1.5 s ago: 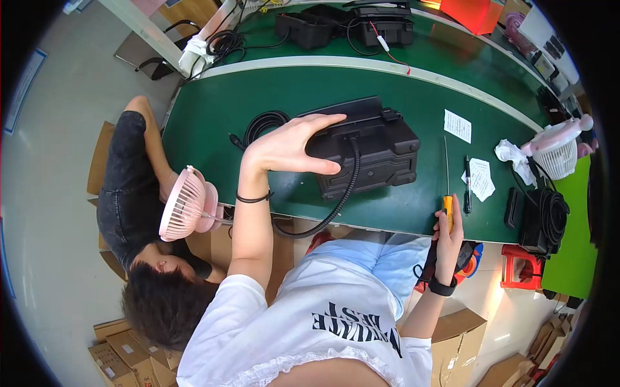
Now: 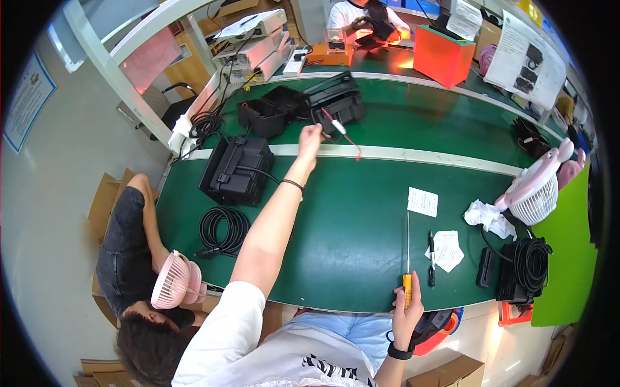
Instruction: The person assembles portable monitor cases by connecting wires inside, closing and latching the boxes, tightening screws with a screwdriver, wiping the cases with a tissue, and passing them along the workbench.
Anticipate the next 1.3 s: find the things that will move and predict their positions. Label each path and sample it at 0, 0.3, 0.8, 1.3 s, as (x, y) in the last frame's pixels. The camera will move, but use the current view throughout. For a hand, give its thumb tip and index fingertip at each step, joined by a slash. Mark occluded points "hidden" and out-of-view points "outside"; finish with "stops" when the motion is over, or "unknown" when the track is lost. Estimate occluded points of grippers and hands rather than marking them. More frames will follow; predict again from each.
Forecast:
black monitor case with red wire: (335, 100) (341, 111) (355, 187) (354, 212)
yellow-handled screwdriver: (408, 266) (407, 268) (437, 257) (412, 234)
left hand: (319, 123)/(320, 127) (322, 138)/(322, 136) (314, 219)/(318, 213) (266, 129)/(260, 110)
right hand: (402, 291)/(415, 271) (402, 291)/(415, 272) (418, 282)/(433, 266) (396, 260)/(403, 246)

